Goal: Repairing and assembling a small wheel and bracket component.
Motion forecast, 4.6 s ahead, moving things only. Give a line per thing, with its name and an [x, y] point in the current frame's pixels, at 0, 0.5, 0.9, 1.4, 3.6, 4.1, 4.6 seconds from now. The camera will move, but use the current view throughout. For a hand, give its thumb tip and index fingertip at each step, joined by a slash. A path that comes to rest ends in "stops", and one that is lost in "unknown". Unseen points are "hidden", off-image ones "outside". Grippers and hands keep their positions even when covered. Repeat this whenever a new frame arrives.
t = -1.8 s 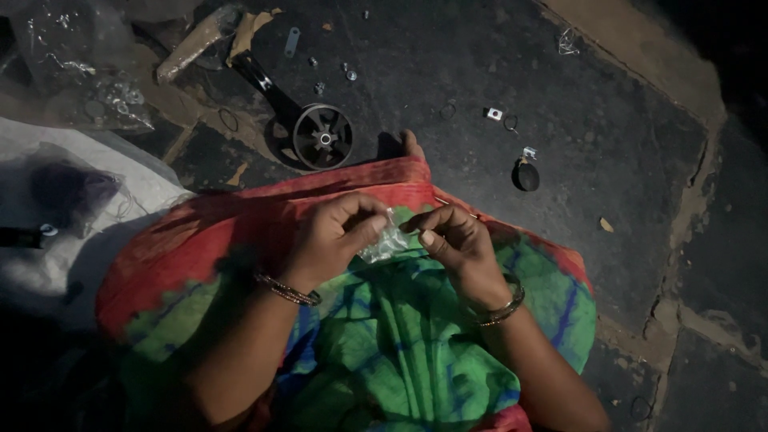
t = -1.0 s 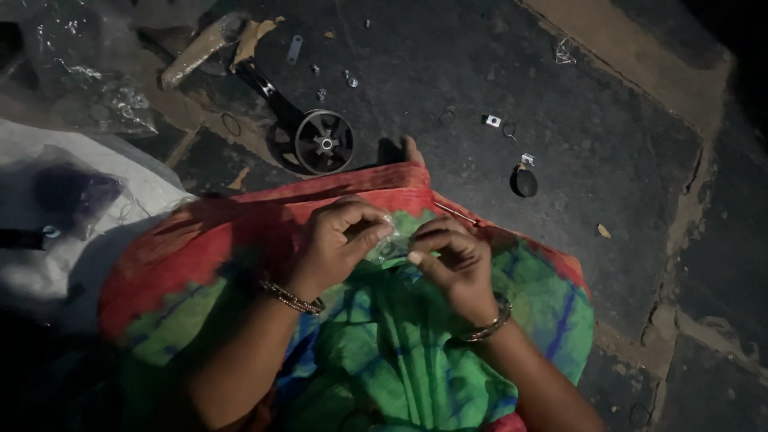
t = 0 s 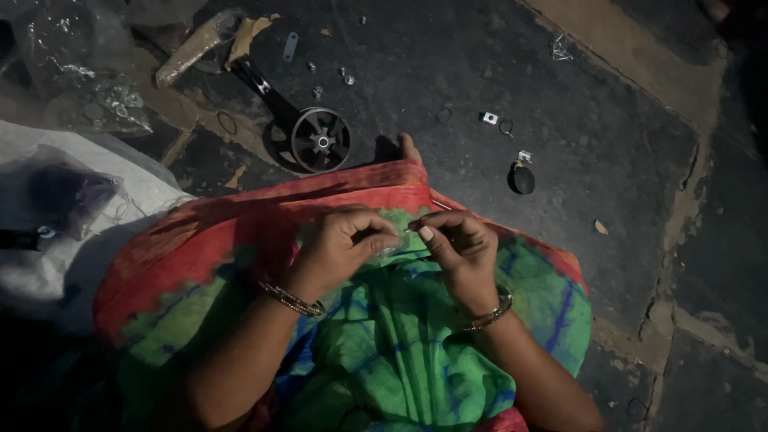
thin metal pin: hidden [416, 224] [400, 247] hidden hidden hidden hidden
left hand: [395, 241]/[396, 234] [392, 239]/[394, 231] [388, 229]/[394, 221] [393, 231]/[387, 223] outside outside [213, 173]/[190, 140]
right hand: [422, 232]/[423, 224] [424, 232]/[423, 226] [412, 249]/[409, 243] [407, 251]/[407, 243] unknown

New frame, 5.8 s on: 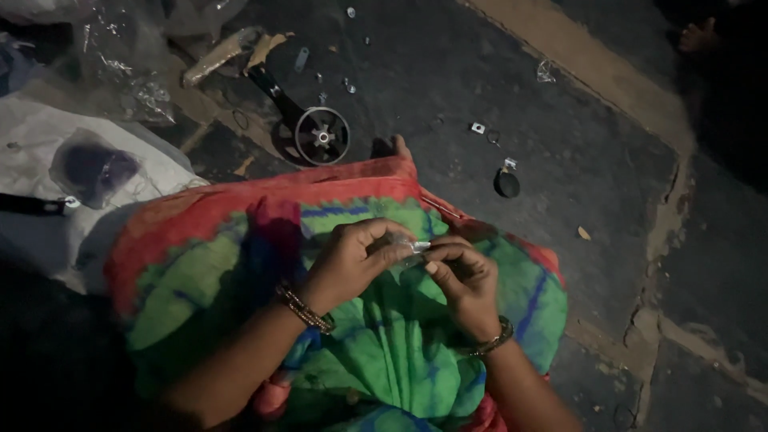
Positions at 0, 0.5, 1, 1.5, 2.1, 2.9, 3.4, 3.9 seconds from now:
small clear plastic packet: [408, 250] [413, 246] [399, 236] [401, 232] [420, 237] [419, 240] [428, 246] [417, 246]
left hand: [409, 250]/[412, 238] [401, 247]/[403, 235] [391, 233]/[393, 226] [393, 234]/[392, 230] [407, 249]/[407, 244] [414, 257]/[419, 247] [418, 260]/[424, 250] [407, 254]/[407, 250]
right hand: [427, 266]/[429, 261] [436, 258]/[438, 252] [450, 251]/[446, 239] [433, 252]/[428, 247] [428, 245]/[433, 243] [423, 251]/[425, 249] [423, 257]/[430, 254] [427, 262]/[429, 256]

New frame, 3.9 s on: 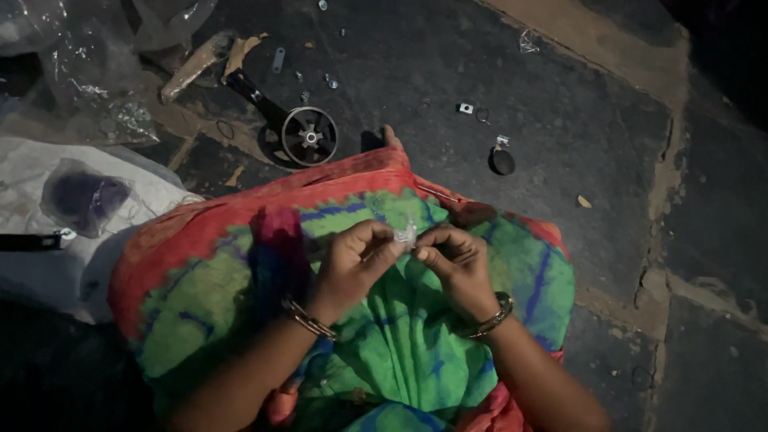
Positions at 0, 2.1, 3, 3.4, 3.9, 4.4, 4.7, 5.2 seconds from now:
black training wheel with bracket: [295, 124] [295, 124] [331, 154] [333, 163] [325, 163] [358, 147] [367, 164] [379, 168]
small clear plastic packet: [407, 236] [69, 259] hidden hidden hidden hidden hidden hidden
left hand: [396, 247]/[396, 242] [53, 261]/[59, 249] [313, 133]/[303, 134] [333, 157]/[308, 156] [325, 157]/[323, 154] [366, 161]/[344, 138] [394, 194]/[362, 164] [408, 198]/[374, 168]
right hand: [419, 252]/[421, 246] [499, 202]/[481, 185] [458, 260]/[448, 244] [448, 262]/[439, 258] [434, 272]/[428, 271] [438, 260]/[434, 258] [457, 242]/[455, 238] [446, 238]/[445, 230]

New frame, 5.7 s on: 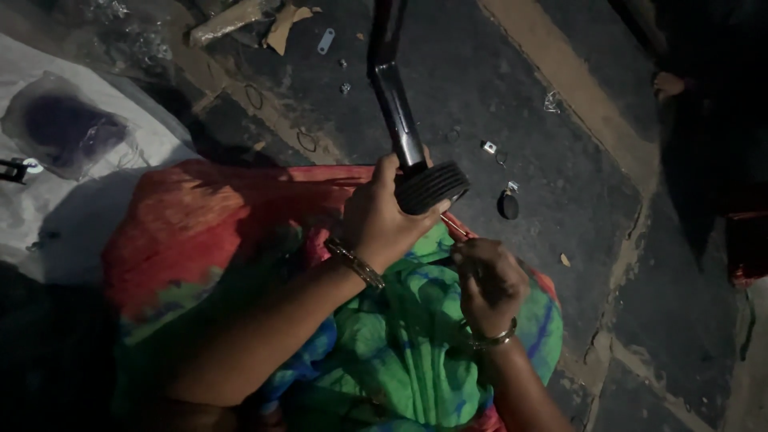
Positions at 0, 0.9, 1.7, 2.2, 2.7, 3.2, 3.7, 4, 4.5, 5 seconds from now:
black training wheel with bracket: [415, 166] [421, 173] [422, 178] [418, 188] [424, 191] [435, 197] [435, 201] [430, 204] [431, 199] [432, 187]
thin metal pin: [443, 260] [458, 224] hidden hidden hidden hidden hidden hidden hidden hidden
left hand: [447, 204]/[415, 154] [452, 217]/[422, 172] [452, 221]/[422, 175] [444, 206]/[427, 183] [442, 203]/[434, 183] [441, 213]/[446, 199] [441, 211]/[452, 201] [434, 208]/[440, 202] [440, 212]/[448, 198] [444, 225]/[446, 183]
right hand: [462, 260]/[462, 250] [465, 228]/[469, 224] [467, 229]/[465, 221] [466, 227]/[464, 211] [465, 227]/[469, 212] [463, 232]/[467, 213] [466, 233]/[469, 217] [470, 227]/[467, 211] [470, 232]/[468, 215] [470, 246]/[467, 221]

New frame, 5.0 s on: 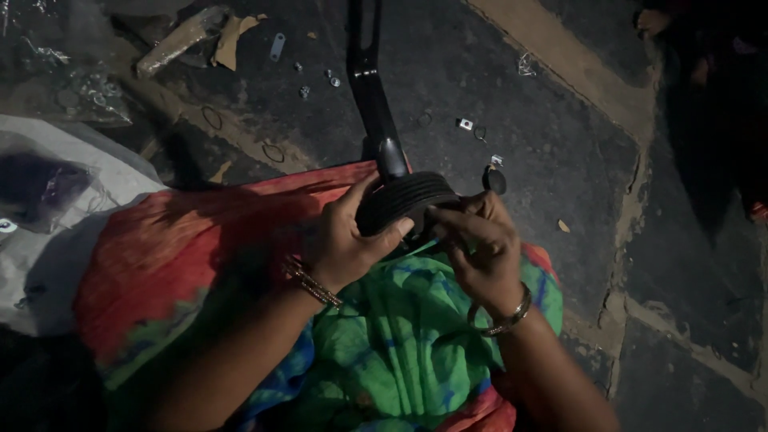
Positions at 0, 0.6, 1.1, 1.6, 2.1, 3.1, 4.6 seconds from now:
black training wheel with bracket: [397, 184] [392, 184] [398, 184] [395, 189] [392, 189] [376, 173] [374, 177]
left hand: [407, 223]/[405, 179] [401, 215]/[401, 182] [411, 224]/[406, 175] [405, 214]/[403, 188] [365, 171]/[385, 167] [356, 175]/[362, 161] [347, 181]/[366, 166]
right hand: [442, 238]/[434, 214] [437, 233]/[436, 216] [433, 230]/[441, 220] [442, 222]/[442, 205] [454, 256]/[457, 256] [427, 208]/[429, 208] [429, 209]/[439, 203]

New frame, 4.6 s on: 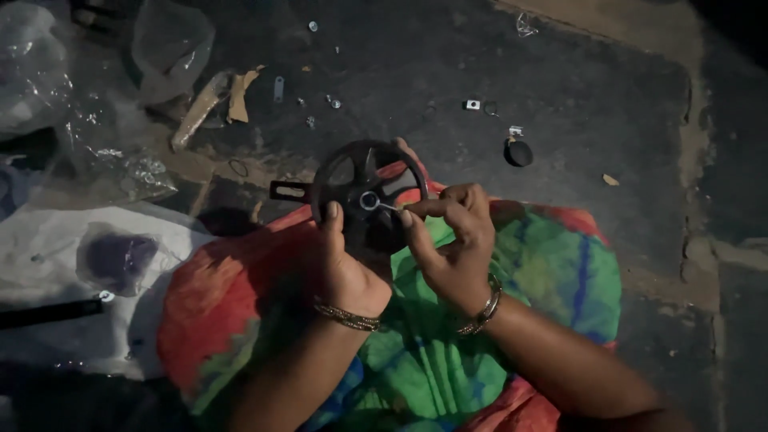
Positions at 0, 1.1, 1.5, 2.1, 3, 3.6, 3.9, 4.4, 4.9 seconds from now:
left hand: [330, 209]/[355, 188] [347, 216]/[356, 196] [343, 217]/[349, 194] [362, 225]/[359, 193] [350, 217]/[373, 199] [344, 218]/[361, 192] [352, 219]/[348, 188] [343, 217]/[350, 194] [343, 218]/[359, 186]
right hand: [406, 215]/[414, 206] [403, 240]/[404, 204] [410, 242]/[409, 203] [413, 245]/[411, 210] [417, 250]/[402, 207] [423, 259]/[439, 214] [430, 260]/[441, 213] [410, 262]/[416, 225] [436, 240]/[435, 210]

